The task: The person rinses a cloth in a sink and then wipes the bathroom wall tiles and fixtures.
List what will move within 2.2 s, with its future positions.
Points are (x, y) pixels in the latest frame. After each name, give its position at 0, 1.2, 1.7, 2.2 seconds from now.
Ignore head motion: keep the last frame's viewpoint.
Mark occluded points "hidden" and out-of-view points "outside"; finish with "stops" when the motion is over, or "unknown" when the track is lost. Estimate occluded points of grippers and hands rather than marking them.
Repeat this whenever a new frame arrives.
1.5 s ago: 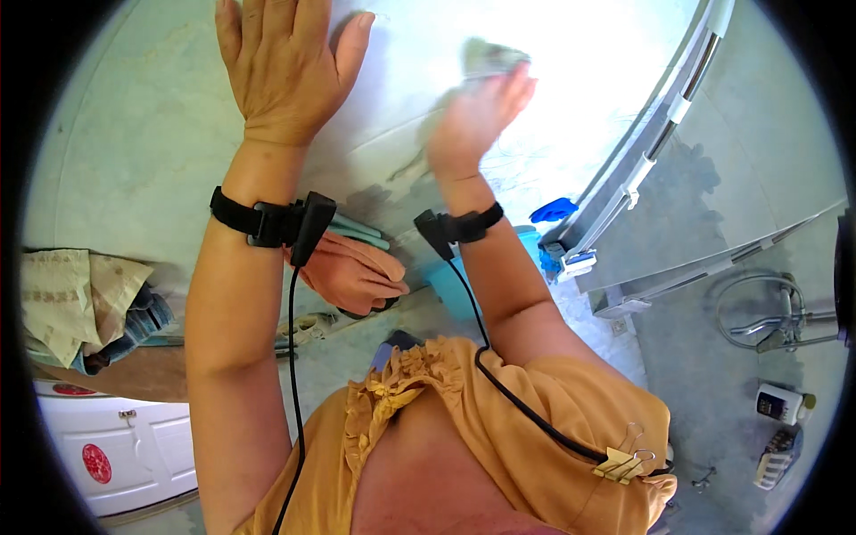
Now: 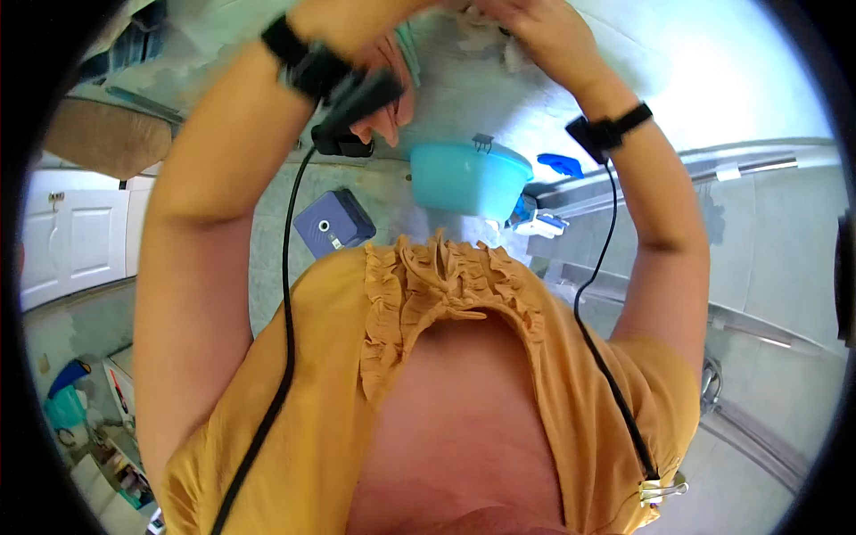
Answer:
grey-green cleaning cloth: (484, 29) hidden (357, 52) outside

